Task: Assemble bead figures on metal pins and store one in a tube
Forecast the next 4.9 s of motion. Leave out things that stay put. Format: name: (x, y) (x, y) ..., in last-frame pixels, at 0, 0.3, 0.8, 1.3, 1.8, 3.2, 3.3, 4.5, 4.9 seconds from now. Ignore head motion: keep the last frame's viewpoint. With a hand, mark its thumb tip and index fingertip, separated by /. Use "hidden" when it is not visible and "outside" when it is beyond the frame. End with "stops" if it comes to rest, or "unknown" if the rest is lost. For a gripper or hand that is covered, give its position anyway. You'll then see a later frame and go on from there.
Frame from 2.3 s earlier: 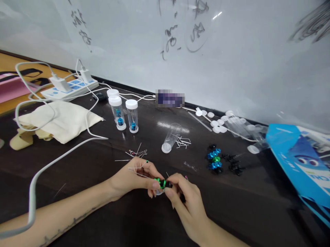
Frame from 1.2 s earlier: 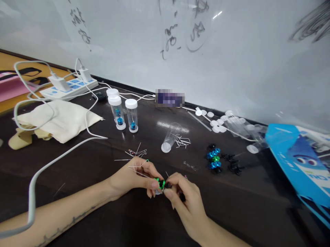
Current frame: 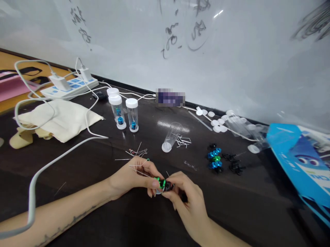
right hand: (166, 189)/(166, 189) (166, 188)/(166, 188) (166, 189)/(167, 194) (167, 188)/(166, 187) (166, 188)/(167, 195) (165, 189)/(166, 193) (165, 189)/(166, 195) (165, 189)/(167, 196) (167, 187)/(169, 199)

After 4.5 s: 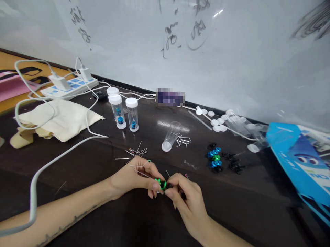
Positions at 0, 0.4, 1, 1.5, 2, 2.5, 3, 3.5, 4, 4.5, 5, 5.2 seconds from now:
right hand: (165, 187)/(167, 194) (167, 186)/(169, 197) (165, 187)/(166, 187) (165, 188)/(167, 193) (165, 188)/(166, 190) (165, 188)/(166, 184) (165, 188)/(166, 193) (164, 188)/(165, 186) (166, 189)/(168, 197) (165, 188)/(165, 185) (164, 189)/(166, 186) (165, 188)/(167, 194)

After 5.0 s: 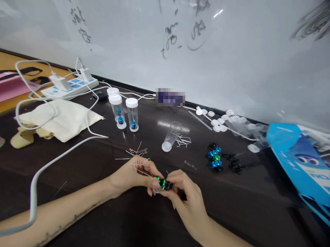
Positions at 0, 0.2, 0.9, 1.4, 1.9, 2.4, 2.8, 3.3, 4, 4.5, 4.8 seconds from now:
right hand: (164, 189)/(166, 186) (165, 188)/(167, 194) (165, 189)/(167, 198) (164, 188)/(166, 189) (166, 188)/(166, 188) (165, 188)/(168, 195) (171, 184)/(169, 197) (165, 188)/(167, 196) (165, 189)/(165, 190) stops

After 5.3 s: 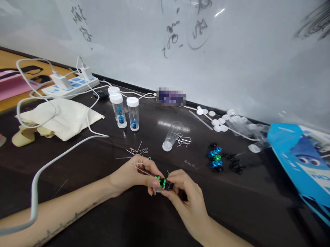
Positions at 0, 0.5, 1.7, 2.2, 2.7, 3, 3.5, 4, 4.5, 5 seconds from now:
green and black bead figure on a metal pin: (164, 184) (162, 185) (163, 184) (163, 185) (165, 181) (164, 174) (164, 175) (165, 173) (164, 168) (165, 169)
left hand: (162, 185)/(162, 180) (163, 187)/(162, 183) (162, 186)/(161, 182) (162, 187)/(162, 182) (164, 184)/(164, 179) (164, 176)/(164, 172) (163, 176)/(164, 171) (164, 174)/(165, 171) (163, 170)/(163, 168) (163, 169)/(163, 168)
right hand: (165, 190)/(166, 186) (165, 190)/(167, 196) (164, 191)/(166, 189) (165, 189)/(168, 192) (166, 190)/(169, 183) (171, 182)/(170, 173) (173, 180)/(168, 174) (176, 180)/(168, 170) (180, 179)/(171, 165) (186, 184)/(169, 167)

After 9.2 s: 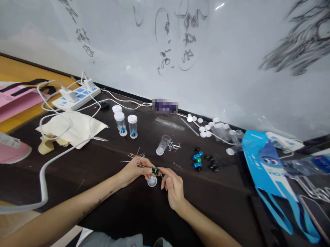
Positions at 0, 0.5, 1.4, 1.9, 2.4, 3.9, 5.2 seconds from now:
green and black bead figure on a metal pin: (155, 171) (155, 171) (156, 170) (155, 170) (155, 170) (157, 177) (156, 154)
left hand: (154, 171)/(155, 170) (154, 171)/(155, 169) (154, 170)/(155, 169) (154, 171)/(155, 169) (154, 171)/(155, 169) (157, 183)/(159, 177) (160, 147)/(169, 153)
right hand: (168, 178)/(158, 169) (168, 178)/(158, 168) (169, 177)/(159, 167) (169, 178)/(158, 167) (169, 178)/(158, 167) (160, 178)/(158, 184) (174, 143)/(167, 148)

